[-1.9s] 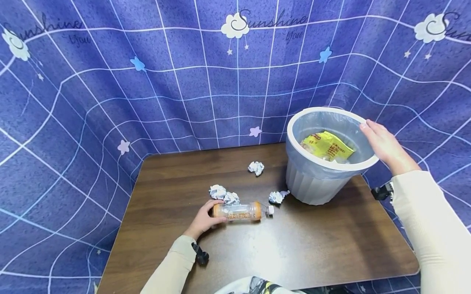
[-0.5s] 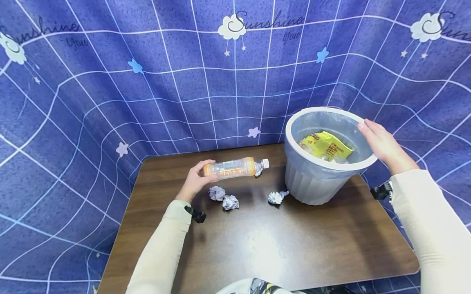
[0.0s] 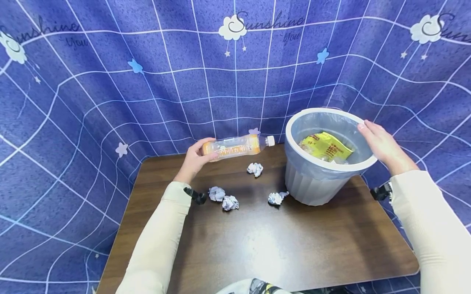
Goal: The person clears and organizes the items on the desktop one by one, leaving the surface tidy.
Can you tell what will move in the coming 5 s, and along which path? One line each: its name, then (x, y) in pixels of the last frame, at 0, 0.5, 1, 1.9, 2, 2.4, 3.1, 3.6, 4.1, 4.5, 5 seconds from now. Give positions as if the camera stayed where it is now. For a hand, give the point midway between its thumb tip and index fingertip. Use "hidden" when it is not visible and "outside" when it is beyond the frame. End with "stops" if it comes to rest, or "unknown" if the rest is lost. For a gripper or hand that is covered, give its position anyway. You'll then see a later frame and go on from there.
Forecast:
clear plastic bottle with orange label: (237, 147) (251, 133) (277, 121) (313, 107) (314, 107) (305, 143) stops
crumpled paper ball with a tail: (276, 198) (276, 198) (276, 198) (276, 198) (276, 198) (276, 198) (276, 198) (276, 198) (276, 198) (275, 196) (270, 187)
left hand: (211, 148) (224, 133) (246, 120) (284, 107) (285, 106) (282, 103) (264, 128) (269, 165) (276, 192) (273, 199) (268, 188)

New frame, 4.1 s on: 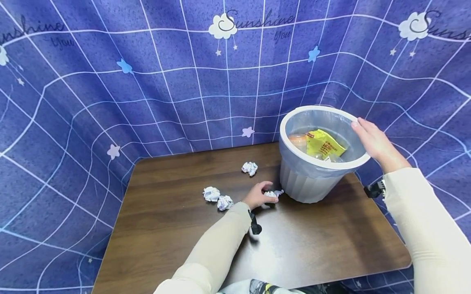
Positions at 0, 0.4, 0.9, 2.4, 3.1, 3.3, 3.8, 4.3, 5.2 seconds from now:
crumpled paper ball with a tail: (272, 195) (269, 196) (264, 187) (248, 141) (266, 119) (276, 117) hidden hidden hidden
left hand: (270, 191) (268, 198) (263, 187) (247, 141) (266, 119) (275, 118) (276, 114) (257, 140) (251, 176)

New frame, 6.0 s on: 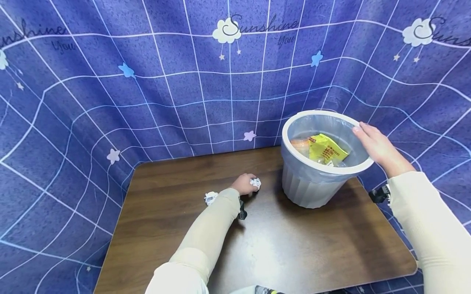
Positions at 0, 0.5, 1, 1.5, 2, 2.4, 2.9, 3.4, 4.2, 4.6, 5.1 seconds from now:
crumpled white paper ball: (255, 182) (253, 170) (255, 155) (258, 139) (263, 125) (271, 117) (287, 114) hidden hidden hidden hidden
left hand: (252, 183) (250, 169) (251, 154) (254, 138) (260, 124) (268, 115) (285, 112) (284, 108) (224, 138) (208, 166) (208, 188)

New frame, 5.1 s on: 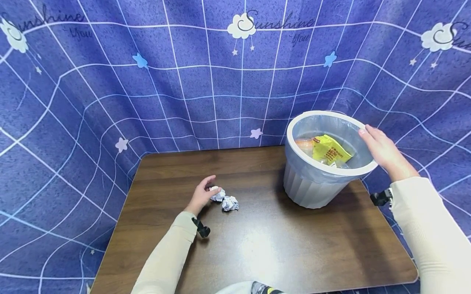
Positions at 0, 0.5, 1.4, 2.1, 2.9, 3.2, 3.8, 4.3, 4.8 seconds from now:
crumpled white paper ball: (217, 194) (216, 193) (215, 176) (221, 155) (249, 130) (265, 125) (302, 125) hidden hidden
left hand: (213, 183) (215, 191) (213, 172) (219, 150) (247, 124) (263, 118) (301, 118) (294, 116) (253, 143)

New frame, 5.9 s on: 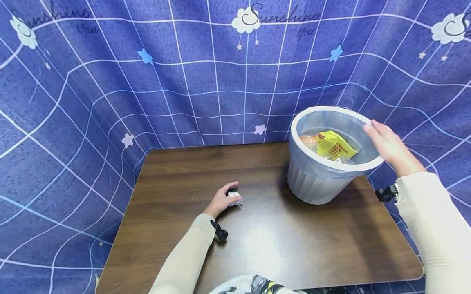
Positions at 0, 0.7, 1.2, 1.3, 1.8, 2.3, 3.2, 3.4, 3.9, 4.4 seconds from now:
crumpled white paper ball: (235, 198) (232, 194) (230, 177) (231, 172) (240, 152) (258, 129) (314, 131) (314, 131) hidden hidden
gray trash can with white rim: (330, 158) (330, 158) (330, 158) (330, 158) (330, 158) (330, 158) (330, 158) (330, 158) (320, 157) (301, 156)
left hand: (235, 190) (233, 193) (231, 176) (232, 170) (241, 149) (260, 126) (314, 107) (311, 102) (293, 120) (271, 127)

